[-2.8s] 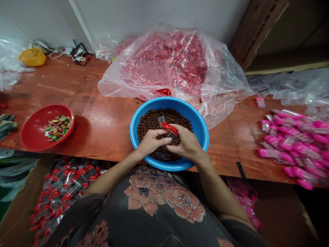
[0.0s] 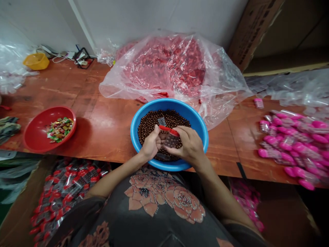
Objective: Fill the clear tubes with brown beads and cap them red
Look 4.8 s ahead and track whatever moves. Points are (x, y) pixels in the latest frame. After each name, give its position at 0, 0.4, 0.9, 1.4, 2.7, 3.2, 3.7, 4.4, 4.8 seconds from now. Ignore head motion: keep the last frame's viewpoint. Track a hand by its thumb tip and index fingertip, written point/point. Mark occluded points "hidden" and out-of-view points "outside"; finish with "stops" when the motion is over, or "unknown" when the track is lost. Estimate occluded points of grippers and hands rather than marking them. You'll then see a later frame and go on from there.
clear plastic tube: (164, 138) (163, 144) (161, 149) hidden (117, 128) stops
red flip cap: (168, 130) (166, 135) (163, 142) hidden (123, 126) stops
clear plastic tube: (162, 121) (162, 121) (162, 121) (162, 121) (162, 122) (169, 132) (179, 133) (181, 134) (175, 133)
red flip cap: hidden hidden hidden hidden hidden (209, 103) (233, 131) (199, 129) (186, 127)
plastic bag of red caps: (171, 70) (171, 70) (171, 70) (176, 68) (178, 68) (175, 69) stops
left hand: (159, 125)/(171, 131) (166, 127)/(174, 131) (165, 133)/(171, 132) (122, 116)/(121, 119) (163, 125)/(162, 121) (169, 134)/(169, 133) (178, 137)/(178, 134) (179, 140)/(182, 132) (175, 138)/(176, 131)
right hand: (167, 145)/(171, 128) (163, 148)/(172, 127) (160, 153)/(159, 137) (204, 112)/(202, 108) (182, 100)/(182, 95) (205, 108)/(202, 110) (226, 132)/(236, 124) (201, 130)/(197, 126) (187, 129)/(185, 122)

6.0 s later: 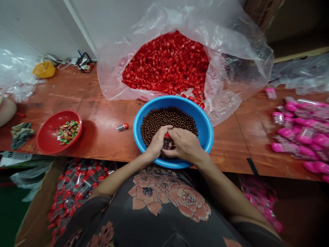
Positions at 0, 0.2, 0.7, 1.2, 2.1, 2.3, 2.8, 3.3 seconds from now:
clear plastic tube: (167, 143) (162, 141) (166, 140) (166, 137) (161, 129) (163, 130) (165, 131) (162, 129)
red flip cap: (168, 135) (166, 132) (168, 131) (169, 128) (164, 118) (166, 119) (169, 120) (167, 118)
left hand: (165, 128)/(173, 126) (159, 122)/(169, 122) (156, 119)/(175, 135) (162, 120)/(178, 131) (154, 116)/(172, 117) (157, 117)/(173, 118) (160, 117)/(175, 121) (161, 117)/(175, 117)
right hand: (164, 147)/(165, 135) (170, 139)/(173, 133) (163, 153)/(165, 128) (165, 143)/(168, 124) (179, 140)/(178, 144) (185, 123)/(182, 119) (183, 119)/(180, 114) (180, 125)/(177, 123)

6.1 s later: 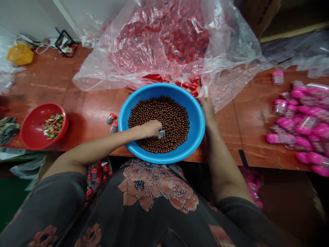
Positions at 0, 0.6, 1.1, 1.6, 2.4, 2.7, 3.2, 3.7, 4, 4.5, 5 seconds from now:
clear plastic tube: (161, 134) (178, 131) (182, 130) (183, 124) (150, 121) (148, 122) (148, 124) (147, 128) (143, 133) (135, 131) (137, 133)
red flip cap: hidden hidden hidden (204, 100) (175, 109) (174, 112) (160, 115) (158, 116) (154, 120) (145, 118) (149, 122)
left hand: (159, 138)/(159, 135) (175, 136)/(177, 132) (180, 133)/(181, 131) (179, 128)/(181, 120) (157, 123)/(163, 113) (155, 127)/(160, 114) (157, 126)/(162, 116) (154, 124)/(160, 117) (146, 111)/(161, 124) (134, 111)/(151, 111) (141, 113)/(154, 119)

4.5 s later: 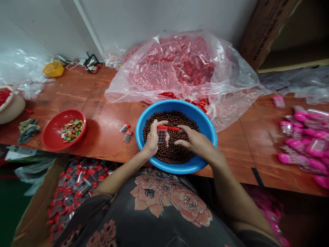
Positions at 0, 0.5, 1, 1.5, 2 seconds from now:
clear plastic tube: (162, 137) (164, 139) (170, 144) (173, 146) (172, 146)
red flip cap: (166, 128) (169, 131) (173, 136) (177, 137) (174, 138)
left hand: (157, 120)/(170, 122) (162, 123)/(173, 129) (168, 124)/(181, 138) (168, 124)/(182, 142) (172, 130)/(174, 145)
right hand: (176, 143)/(175, 128) (184, 140)/(182, 141) (174, 142)/(172, 133) (175, 144)/(176, 131) (168, 150)/(172, 133)

